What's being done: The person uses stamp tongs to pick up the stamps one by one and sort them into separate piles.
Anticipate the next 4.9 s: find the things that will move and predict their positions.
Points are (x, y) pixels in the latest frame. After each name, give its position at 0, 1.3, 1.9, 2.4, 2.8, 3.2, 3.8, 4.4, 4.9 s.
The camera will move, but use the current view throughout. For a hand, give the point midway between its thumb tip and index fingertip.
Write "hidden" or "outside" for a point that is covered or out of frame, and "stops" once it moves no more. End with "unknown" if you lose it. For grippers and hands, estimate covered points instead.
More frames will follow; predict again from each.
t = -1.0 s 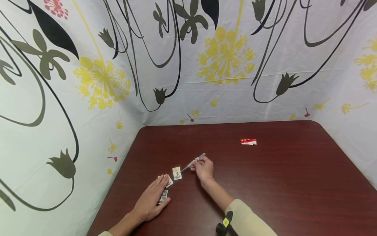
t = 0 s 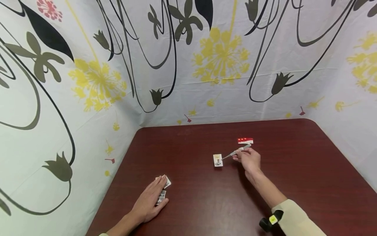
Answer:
metal stamp tongs: (237, 151) (272, 162) (265, 153) (218, 156) (192, 166) (181, 169) (181, 169) (185, 169) (187, 168)
yellow and white stamp: (218, 160) (252, 171) stops
right hand: (241, 150) (276, 161) (268, 152) (223, 154) (195, 164) (184, 167) (184, 168) (188, 167) (191, 166)

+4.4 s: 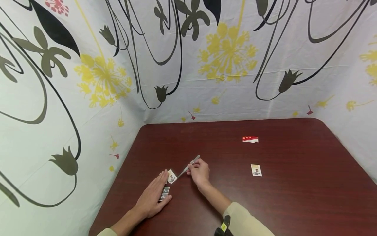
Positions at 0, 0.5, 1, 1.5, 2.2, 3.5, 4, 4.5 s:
metal stamp tongs: (188, 167) (191, 165) (191, 166) (188, 166) (189, 162) (221, 153) (254, 154) (277, 158)
yellow and white stamp: (171, 176) (173, 175) (173, 176) (172, 176) (175, 175) (204, 164) (235, 166) (257, 170)
right hand: (192, 165) (195, 164) (194, 165) (191, 165) (193, 161) (225, 151) (258, 152) (280, 156)

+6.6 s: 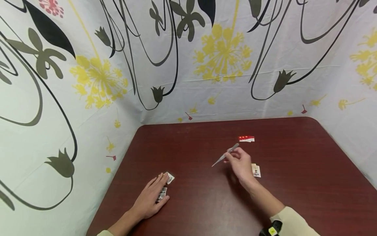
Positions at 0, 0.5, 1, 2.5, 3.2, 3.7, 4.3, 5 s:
metal stamp tongs: (226, 155) (197, 162) (184, 162) (184, 166) stops
right hand: (230, 152) (200, 159) (188, 161) (188, 164) (188, 162) (187, 163) (189, 161) (189, 164)

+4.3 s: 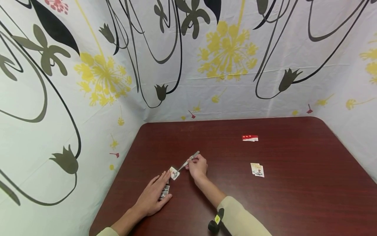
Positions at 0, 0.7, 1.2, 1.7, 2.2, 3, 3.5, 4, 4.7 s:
metal stamp tongs: (188, 161) (189, 164) (189, 162) (197, 156) (219, 154) (264, 155) (284, 160) (289, 156) (246, 147)
yellow and white stamp: (174, 173) (174, 175) (175, 175) (182, 169) (201, 166) (242, 166) (261, 170) stops
right hand: (192, 160) (192, 163) (193, 160) (201, 155) (222, 152) (267, 154) (287, 159) (293, 155) (251, 146)

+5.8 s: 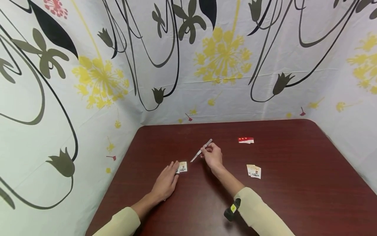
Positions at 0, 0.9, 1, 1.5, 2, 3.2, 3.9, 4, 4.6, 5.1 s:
metal stamp tongs: (201, 150) (194, 152) (195, 152) (196, 151) (198, 152) (251, 145) (278, 155) (279, 155) (280, 150) (237, 149)
yellow and white stamp: (183, 167) (183, 167) (183, 167) (184, 166) (184, 167) (234, 161) (260, 171) stops
right hand: (205, 148) (199, 149) (199, 150) (200, 149) (202, 151) (255, 144) (280, 154) (282, 155) (284, 149) (242, 146)

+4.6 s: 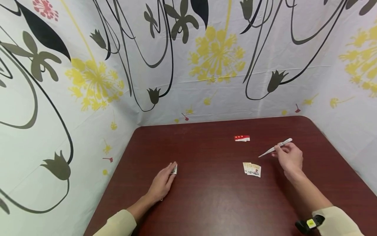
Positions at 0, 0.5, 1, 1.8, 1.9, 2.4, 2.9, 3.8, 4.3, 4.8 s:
metal stamp tongs: (275, 147) (232, 148) (201, 149) (186, 152) (185, 152) (186, 152) (187, 155) (233, 142) (270, 152) (283, 160)
yellow and white stamp: (174, 169) (174, 169) (174, 169) (174, 169) (174, 169) (173, 168) (174, 168) (215, 152) (249, 160) (263, 169)
right hand: (279, 146) (237, 144) (205, 146) (190, 150) (189, 151) (190, 150) (191, 153) (237, 140) (273, 150) (286, 159)

